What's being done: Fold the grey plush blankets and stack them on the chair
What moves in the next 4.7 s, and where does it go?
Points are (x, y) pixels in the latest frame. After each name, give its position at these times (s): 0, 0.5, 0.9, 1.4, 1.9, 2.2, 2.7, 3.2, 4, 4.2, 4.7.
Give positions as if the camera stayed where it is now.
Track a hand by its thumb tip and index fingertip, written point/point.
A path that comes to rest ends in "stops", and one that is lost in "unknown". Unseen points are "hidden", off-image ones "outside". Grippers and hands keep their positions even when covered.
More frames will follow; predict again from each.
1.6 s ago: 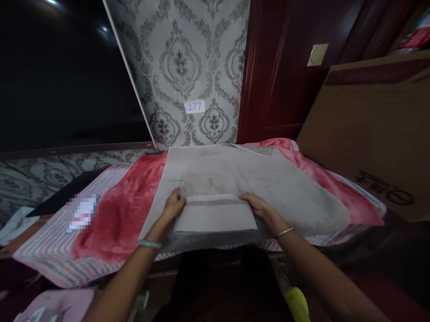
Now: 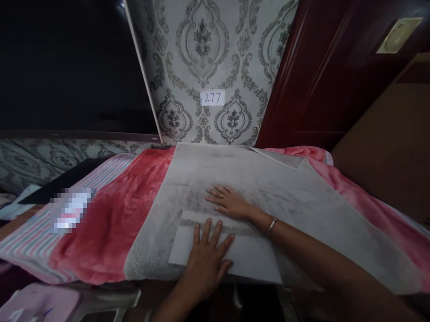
small grey plush blanket with striped border: (227, 217) (223, 217) (223, 224) (223, 218) (216, 211) (217, 212) (225, 214) stops
left hand: (226, 259)/(234, 236) (227, 265)/(234, 238) (216, 262)/(221, 236) (208, 269)/(216, 243) (215, 281)/(215, 249) (216, 280)/(216, 249) (215, 275)/(215, 246) (212, 262)/(215, 239) (185, 266)/(191, 246) (185, 252)/(188, 236) (241, 229)/(243, 212)
right hand: (213, 208)/(205, 198) (215, 179)/(214, 172) (196, 201)/(189, 195) (192, 184)/(191, 177) (193, 185)/(192, 176) (216, 219)/(208, 205) (232, 187)/(231, 179) (233, 221)/(229, 203) (264, 257)/(261, 235) (266, 259)/(263, 236) (273, 260)/(266, 239)

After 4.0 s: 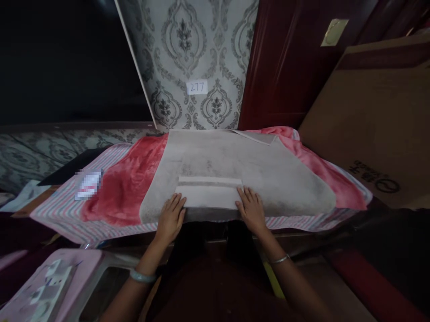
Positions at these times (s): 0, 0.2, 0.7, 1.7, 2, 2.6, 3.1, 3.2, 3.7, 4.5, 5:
left hand: (183, 209)/(186, 199) (182, 200)/(183, 193) (221, 185)/(224, 175) (235, 157)/(236, 153) (234, 156)/(236, 151) (224, 192)/(231, 182) (226, 206)/(235, 191) (225, 206)/(235, 191) (223, 206)/(233, 190) (215, 205)/(218, 187) (198, 201)/(199, 185)
right hand: (238, 201)/(237, 188) (239, 201)/(238, 188) (242, 198)/(239, 188) (234, 202)/(229, 188) (234, 202)/(229, 188) (236, 194)/(230, 188) (222, 169)/(219, 162) (222, 164)/(221, 157) (222, 154)/(221, 148) (211, 153)/(211, 151) (194, 173)/(187, 167)

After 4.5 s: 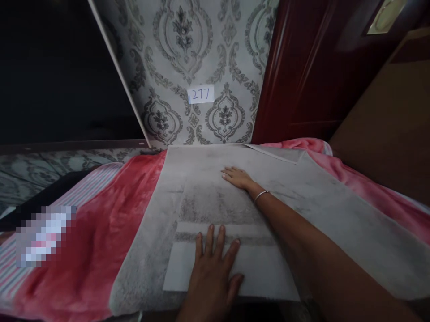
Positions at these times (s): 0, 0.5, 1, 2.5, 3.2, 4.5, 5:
left hand: (235, 274)/(240, 242) (208, 267)/(210, 238) (207, 270)/(209, 241) (206, 266)/(208, 239) (208, 265)/(205, 236) (187, 235)/(180, 238) (187, 236)/(183, 237)
right hand: (222, 176)/(221, 172) (200, 213)/(191, 201) (202, 182)/(199, 176) (206, 204)/(199, 189) (231, 222)/(224, 206) (273, 237)/(277, 238) (268, 234)/(272, 239)

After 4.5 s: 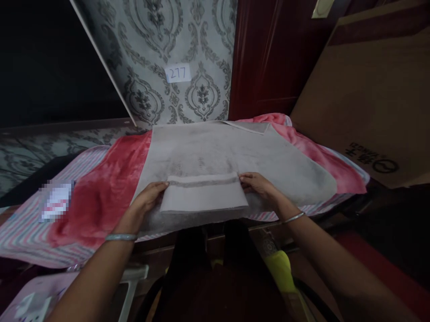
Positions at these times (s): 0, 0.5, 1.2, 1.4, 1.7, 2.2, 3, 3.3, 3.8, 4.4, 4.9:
left hand: (173, 184)/(168, 189) (174, 186)/(171, 189) (174, 187)/(172, 187) (174, 190)/(173, 186) (181, 179)/(181, 169) (217, 197)/(219, 181) (207, 199)/(209, 182) (207, 203)/(211, 185) (209, 205)/(211, 186) (197, 214)/(199, 192) (202, 220)/(201, 194)
right hand: (235, 180)/(237, 181) (231, 178)/(234, 181) (232, 178)/(234, 179) (232, 181)/(232, 179) (233, 167)/(229, 160) (216, 172)/(211, 168) (200, 173)/(193, 168) (198, 160)/(195, 153) (201, 148)/(200, 142) (185, 155)/(182, 151) (169, 175)/(163, 169)

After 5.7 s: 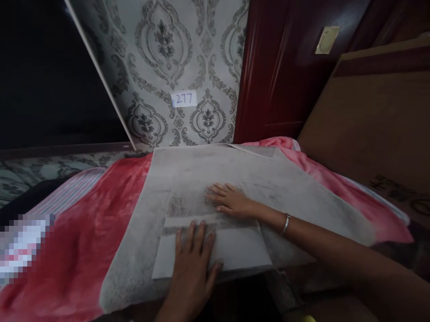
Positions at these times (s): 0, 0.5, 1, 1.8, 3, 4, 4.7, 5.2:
left hand: (216, 260)/(220, 234) (240, 273)/(253, 240) (246, 274)/(255, 240) (156, 252)/(152, 242) (197, 253)/(193, 237) (171, 209)/(173, 207) (180, 203)/(178, 199) (175, 202)/(175, 199)
right hand: (211, 211)/(202, 197) (221, 180)/(216, 173) (214, 194)/(208, 183) (269, 233)/(268, 221) (271, 247)/(259, 239) (253, 208)/(242, 202) (247, 216)/(242, 206) (249, 217)/(243, 207)

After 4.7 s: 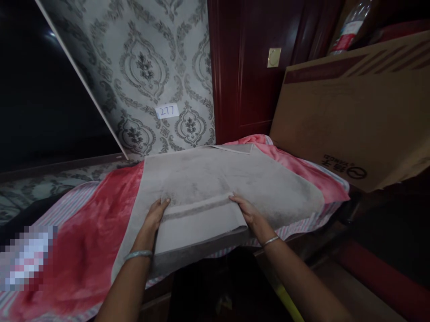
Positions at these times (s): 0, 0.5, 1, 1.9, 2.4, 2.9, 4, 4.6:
small grey plush blanket with striped border: (196, 201) (196, 201) (197, 201) (197, 202) (197, 202) (196, 203) (195, 202) (199, 185)
left hand: (173, 199)/(171, 197) (168, 199)/(168, 198) (170, 199)/(168, 200) (170, 198)/(171, 199) (171, 186)/(168, 185) (167, 187)/(164, 183) (169, 189)/(164, 182) unknown
right hand: (228, 200)/(224, 193) (229, 200)/(224, 194) (228, 199)/(225, 193) (224, 184)/(218, 183) (220, 182)/(214, 178) (220, 183)/(216, 175) (219, 182)/(215, 176) (224, 176)/(220, 166)

